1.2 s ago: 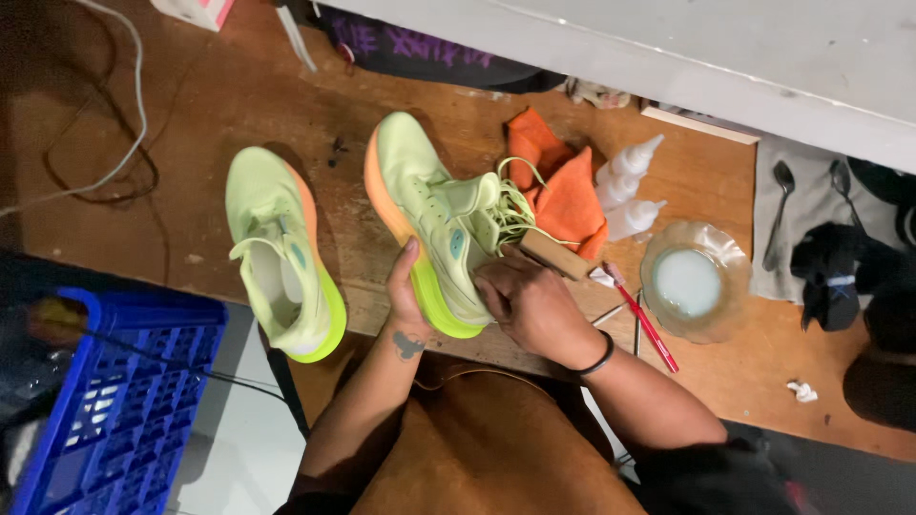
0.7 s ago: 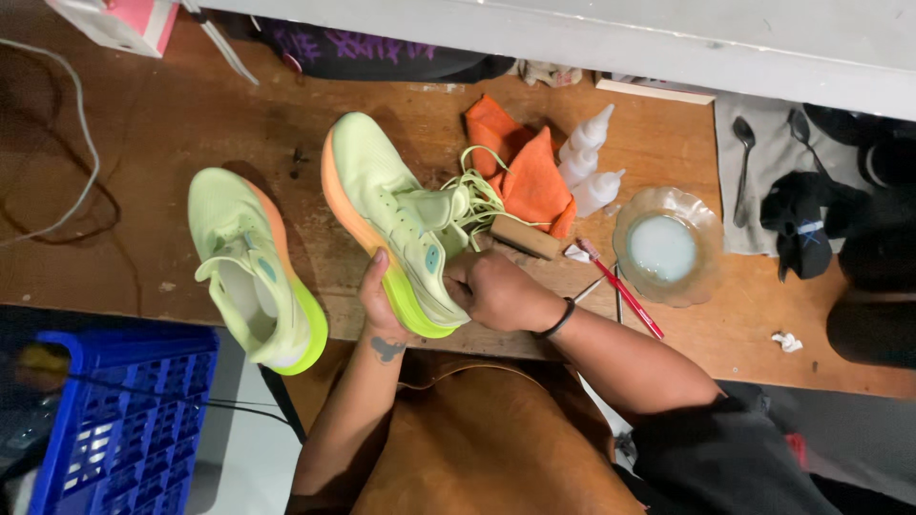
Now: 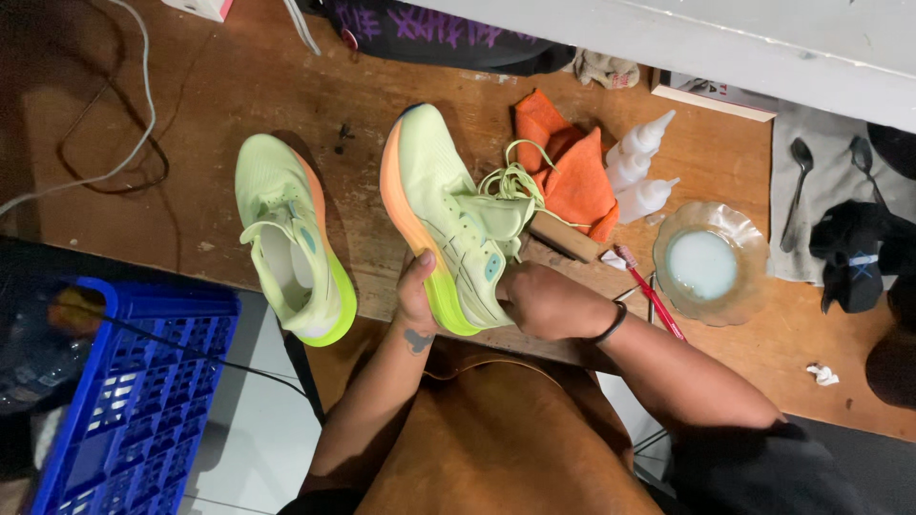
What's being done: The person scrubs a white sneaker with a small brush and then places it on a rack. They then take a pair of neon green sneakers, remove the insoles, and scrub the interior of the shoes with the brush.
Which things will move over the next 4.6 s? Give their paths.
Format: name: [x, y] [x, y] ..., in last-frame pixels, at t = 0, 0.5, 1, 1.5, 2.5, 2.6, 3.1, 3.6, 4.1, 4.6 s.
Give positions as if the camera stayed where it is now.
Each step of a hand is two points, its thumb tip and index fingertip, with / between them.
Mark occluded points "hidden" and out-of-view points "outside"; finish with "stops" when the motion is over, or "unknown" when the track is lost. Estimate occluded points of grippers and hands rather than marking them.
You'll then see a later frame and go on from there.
neon green sneaker: [447, 219] [428, 211] [428, 219] [418, 214] [425, 216] [428, 218] [478, 212] [483, 204] [465, 203] [465, 208]
neon green sneaker: [292, 239] [292, 239] [292, 239] [292, 239] [284, 223] [289, 227] [400, 203] [407, 208] [385, 211] [387, 208]
wooden shoe brush: [564, 237] [564, 237] [564, 237] [568, 246] [612, 269] stops
left hand: [437, 256]/[438, 217] [413, 240]/[435, 211] [415, 232]/[438, 222] [396, 236]/[400, 213] [361, 270]/[345, 247] [342, 286]/[307, 273] [436, 288]/[452, 266] [407, 274]/[419, 251] [356, 286]/[373, 262] [378, 273]/[400, 254]
right hand: [500, 308]/[505, 317] [468, 326]/[469, 298] [465, 319]/[450, 275] [580, 276]/[578, 215] [427, 281]/[436, 285] [429, 290]/[443, 288] [457, 306]/[448, 295] [464, 304]/[461, 298] [455, 301]/[441, 301] [456, 304]/[447, 299]

